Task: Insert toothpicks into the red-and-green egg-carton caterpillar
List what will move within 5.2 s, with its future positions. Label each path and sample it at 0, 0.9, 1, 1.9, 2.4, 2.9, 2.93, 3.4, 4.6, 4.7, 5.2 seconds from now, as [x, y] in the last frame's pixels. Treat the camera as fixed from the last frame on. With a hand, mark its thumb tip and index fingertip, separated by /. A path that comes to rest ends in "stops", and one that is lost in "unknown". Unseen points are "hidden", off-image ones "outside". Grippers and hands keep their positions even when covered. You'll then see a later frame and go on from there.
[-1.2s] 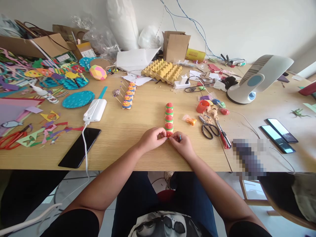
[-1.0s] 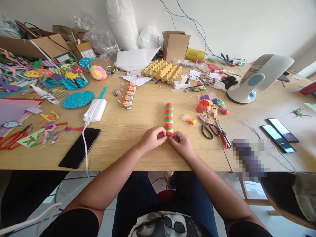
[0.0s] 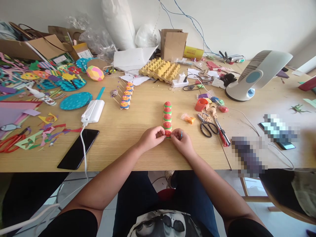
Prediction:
thin blue craft stick: [181, 135] [178, 135] [178, 135] [178, 135] [190, 131] [179, 127] [179, 127] [187, 117] [184, 119] stops
left hand: [166, 137]/[164, 136] [166, 137]/[164, 136] [166, 137]/[164, 136] [164, 135]/[163, 134] [161, 128]/[159, 130] [159, 126]/[157, 129] [159, 126]/[157, 129] [159, 126]/[157, 129] [170, 122]/[170, 123] [170, 121]/[170, 122] [172, 124]/[172, 123]
right hand: [170, 135]/[171, 135] [169, 136]/[168, 131] [169, 136]/[168, 131] [170, 136]/[168, 132] [182, 128]/[178, 128] [177, 130]/[176, 130] [177, 130]/[176, 130] [177, 120]/[178, 120] [174, 119]/[173, 120] [172, 121]/[172, 123] [172, 122]/[172, 127]

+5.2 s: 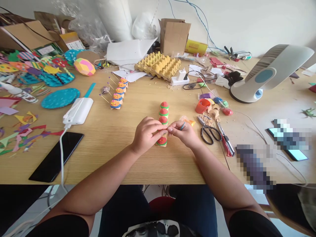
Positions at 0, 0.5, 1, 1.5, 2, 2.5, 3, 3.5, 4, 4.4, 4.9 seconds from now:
right hand: [167, 128]/[168, 132] [173, 121]/[169, 130] [172, 121]/[168, 130] [168, 127]/[167, 133] [168, 128]/[168, 130] [170, 125]/[168, 132] [168, 128]/[168, 130] [168, 129]/[168, 131] [168, 128]/[168, 130] [168, 129]/[166, 131] [170, 126]/[169, 132]

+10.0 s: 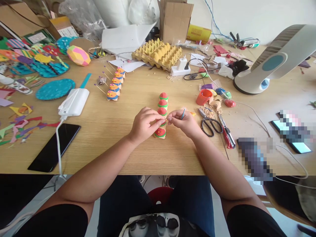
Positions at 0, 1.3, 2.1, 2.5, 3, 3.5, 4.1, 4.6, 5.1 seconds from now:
thin blue craft stick: [183, 114] [179, 116] [174, 119] [173, 120] [173, 119] [174, 119] [174, 119] [174, 119] [180, 114]
left hand: [164, 119]/[164, 119] [160, 120]/[161, 120] [157, 118]/[157, 118] [156, 121]/[153, 119] [158, 123]/[153, 119] [158, 125]/[153, 119] [159, 124]/[153, 119] [159, 124]/[153, 119] [160, 121]/[153, 118]
right hand: [166, 118]/[167, 120] [162, 118]/[165, 120] [159, 121]/[164, 123] [158, 122]/[165, 125] [158, 123]/[165, 124] [159, 122]/[164, 124] [160, 122]/[164, 124] [160, 122]/[163, 125] [166, 114]/[170, 118]

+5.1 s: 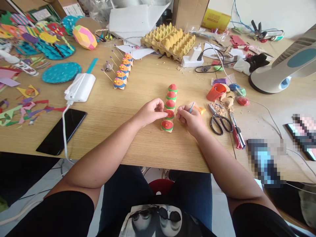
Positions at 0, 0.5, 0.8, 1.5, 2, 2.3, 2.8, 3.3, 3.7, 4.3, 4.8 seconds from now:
thin blue craft stick: [191, 109] [193, 107] [192, 109] [191, 110] [188, 109] [186, 109] [183, 110] stops
left hand: [168, 115]/[161, 111] [168, 113]/[163, 110] [174, 114]/[173, 112] [173, 113]/[173, 114] [167, 105]/[166, 106] [169, 106]/[168, 108] [170, 108]/[169, 109] [170, 108]/[168, 109] [170, 109]/[168, 109] [167, 104]/[166, 106] [167, 105]/[166, 106]
right hand: [176, 107]/[179, 112] [179, 105]/[184, 116] [176, 107]/[177, 116] [180, 106]/[175, 119] [187, 101]/[183, 110] [176, 111]/[177, 113] [173, 114]/[176, 115] [173, 112]/[175, 114] stops

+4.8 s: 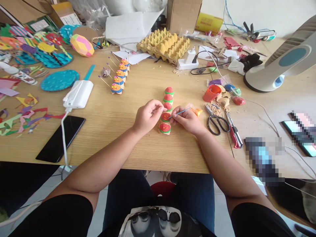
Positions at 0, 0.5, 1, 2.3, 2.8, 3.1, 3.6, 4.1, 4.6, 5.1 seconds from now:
thin blue craft stick: [179, 113] [179, 113] [180, 113] [186, 107] [188, 106] [188, 106] [189, 107] [185, 107] stops
right hand: [171, 114]/[173, 116] [170, 114]/[172, 116] [170, 114]/[172, 116] [179, 104]/[181, 109] [183, 100]/[183, 107] [183, 101]/[183, 107] [184, 103]/[178, 114] [180, 107]/[169, 114] [181, 107]/[171, 116] [180, 108]/[171, 116]

